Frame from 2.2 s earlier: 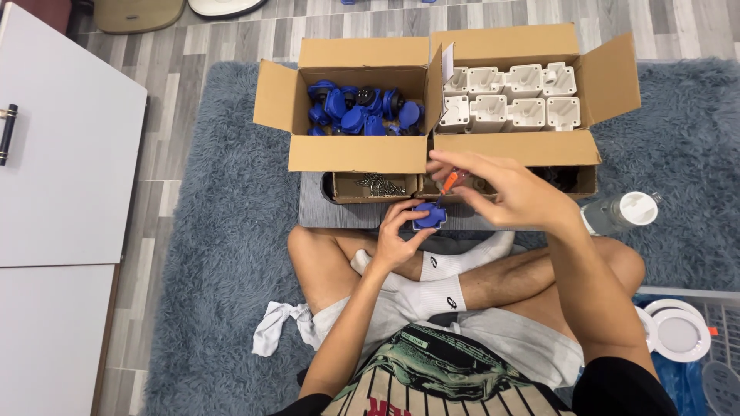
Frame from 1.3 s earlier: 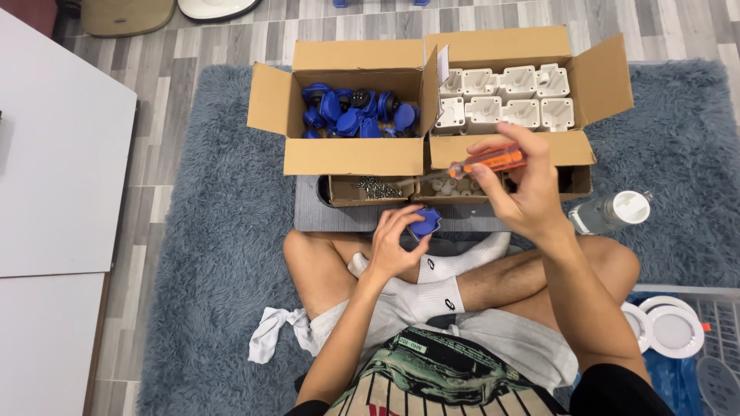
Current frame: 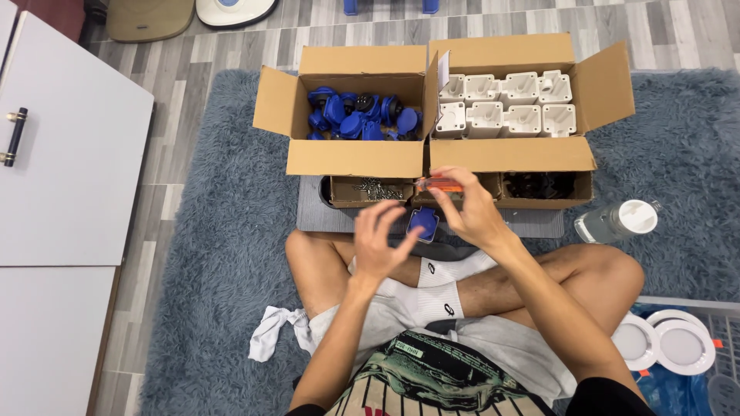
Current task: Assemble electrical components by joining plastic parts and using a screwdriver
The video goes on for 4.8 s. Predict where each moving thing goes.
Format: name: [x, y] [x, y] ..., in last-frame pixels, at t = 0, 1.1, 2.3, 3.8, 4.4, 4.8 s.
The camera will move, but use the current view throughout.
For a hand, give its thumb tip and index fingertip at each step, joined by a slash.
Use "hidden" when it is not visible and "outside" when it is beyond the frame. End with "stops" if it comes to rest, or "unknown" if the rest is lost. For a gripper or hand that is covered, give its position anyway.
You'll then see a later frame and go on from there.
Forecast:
orange-handled screwdriver: [435, 185] [481, 176] [470, 185] [469, 187] [453, 198] [443, 198]
small metal screw: hidden [373, 184] [364, 191] [428, 215] hidden hidden
left hand: [422, 227]/[406, 208] [367, 188]/[366, 183] [353, 192]/[350, 190] [435, 249]/[416, 216] [435, 249]/[415, 221] [435, 251]/[415, 223]
right hand: [435, 189]/[443, 171] [502, 172]/[527, 155] [490, 186]/[517, 173] [475, 190]/[488, 155] [453, 206]/[452, 173] [441, 206]/[434, 174]

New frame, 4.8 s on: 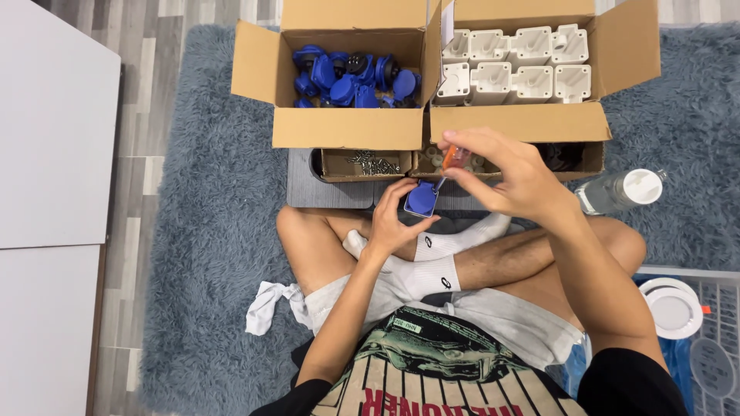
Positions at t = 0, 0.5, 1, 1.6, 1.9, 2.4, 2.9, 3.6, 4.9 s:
right hand: [448, 170]/[443, 134] [449, 179]/[430, 138] [432, 160]/[430, 130] [448, 174]/[433, 139] [425, 164]/[434, 128] [446, 175]/[432, 135] [454, 184]/[426, 136] [425, 172]/[435, 132] [434, 164]/[440, 132]

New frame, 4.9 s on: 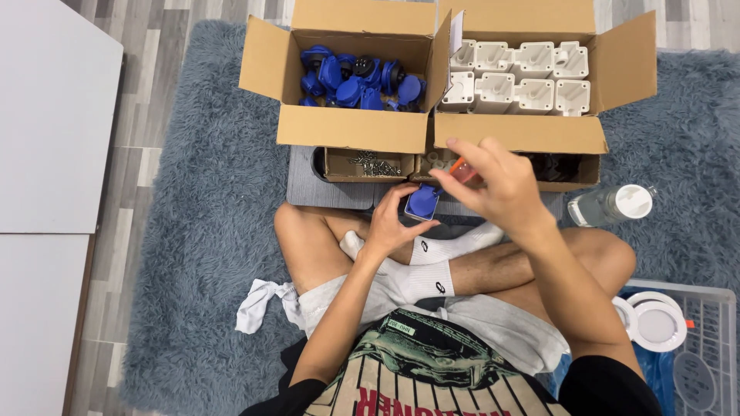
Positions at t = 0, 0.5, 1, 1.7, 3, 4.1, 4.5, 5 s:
orange-handled screwdriver: [459, 172] [464, 168] [447, 162] [447, 162] [484, 166] [490, 171] [492, 176] [516, 174]
small metal screw: hidden hidden hidden hidden [379, 164] [377, 173] [383, 182] [433, 208]
left hand: [437, 224]/[416, 190] [423, 223]/[414, 193] [429, 221]/[408, 185] [403, 195]/[386, 179] [375, 170]/[372, 151] [373, 179]/[369, 172] [378, 186]/[372, 181] [409, 224]/[407, 196]
right hand: [439, 170]/[447, 139] [457, 173]/[464, 130] [448, 165]/[477, 144] [457, 163]/[482, 149] [507, 164]/[538, 152] [531, 170]/[556, 158] [523, 174]/[557, 154] [533, 170]/[584, 133]

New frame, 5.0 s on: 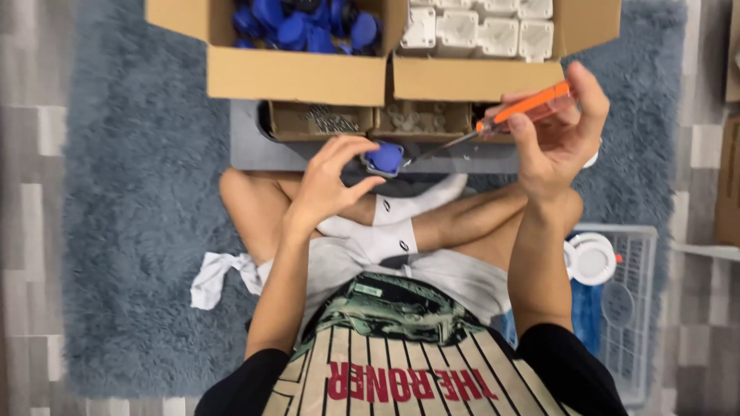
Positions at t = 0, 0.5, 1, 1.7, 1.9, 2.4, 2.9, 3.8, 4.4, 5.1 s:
orange-handled screwdriver: [497, 120] [465, 112] [444, 104] [438, 117] stops
small metal screw: [407, 163] [406, 146] hidden hidden hidden hidden hidden hidden hidden hidden
left hand: [379, 181]/[376, 150] [403, 181]/[391, 147] [410, 171]/[396, 144] [407, 172]/[394, 146] [407, 172]/[393, 146] [407, 170]/[393, 144] stops
right hand: [514, 115]/[576, 69] [470, 109]/[513, 65] [434, 116]/[448, 64] [446, 121]/[422, 62] [429, 125]/[426, 74] [428, 127]/[417, 70] [411, 115]/[418, 70] [408, 111]/[423, 64] [424, 122]/[425, 74] [424, 122]/[420, 77]

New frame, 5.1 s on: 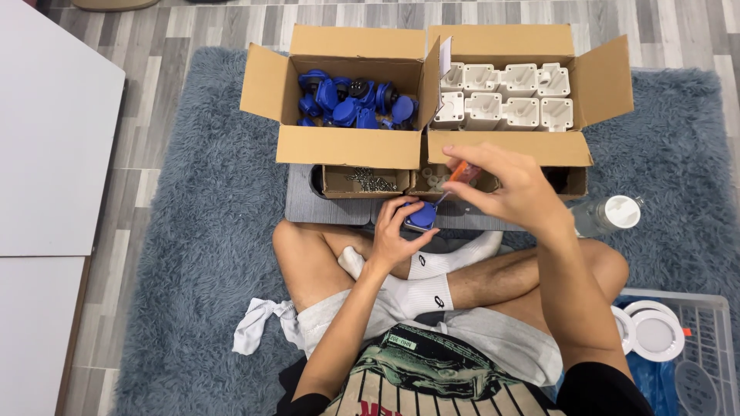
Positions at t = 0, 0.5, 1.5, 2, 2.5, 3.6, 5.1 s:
orange-handled screwdriver: [460, 177] [457, 182] [462, 183] [466, 180] [446, 177] [472, 180] [491, 214]
left hand: [436, 228]/[423, 204] [436, 228]/[423, 204] [436, 227]/[424, 204] [437, 229]/[423, 205] [430, 229]/[424, 203] [392, 184]/[380, 165] [393, 216]/[389, 209]
right hand: [449, 184]/[444, 149] [466, 194]/[442, 145] [455, 191]/[450, 153] [456, 184]/[456, 144] [449, 183]/[461, 163] [502, 184]/[515, 171] [535, 217]/[549, 202]

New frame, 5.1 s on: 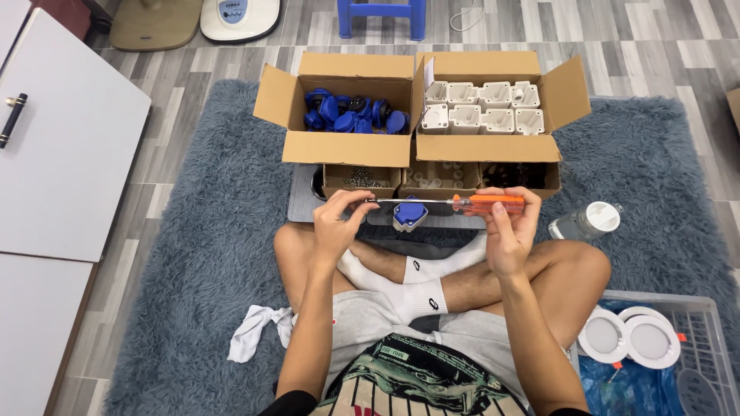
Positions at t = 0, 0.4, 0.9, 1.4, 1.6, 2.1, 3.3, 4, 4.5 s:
orange-handled screwdriver: [465, 203] [473, 205] [480, 195] [478, 181] [478, 180] [471, 188] [443, 185] stops
white socket with blue cap: [408, 214] [408, 214] [406, 212] [408, 218] [410, 222] stops
small metal screw: [371, 201] [379, 210] [411, 228] [419, 216] [422, 211] [417, 213] hidden hidden hidden
left hand: [377, 203]/[373, 197] [382, 211]/[380, 208] [413, 233]/[406, 208] [419, 240]/[414, 209] [417, 239]/[415, 214] [415, 245]/[410, 222] [421, 240]/[413, 220] stops
right hand: [502, 204]/[513, 190] [506, 205]/[522, 183] [498, 191]/[526, 156] [492, 177]/[521, 139] [493, 176]/[518, 142] [484, 186]/[505, 156] [445, 188]/[434, 148] [426, 179]/[433, 144] [426, 185]/[428, 150]

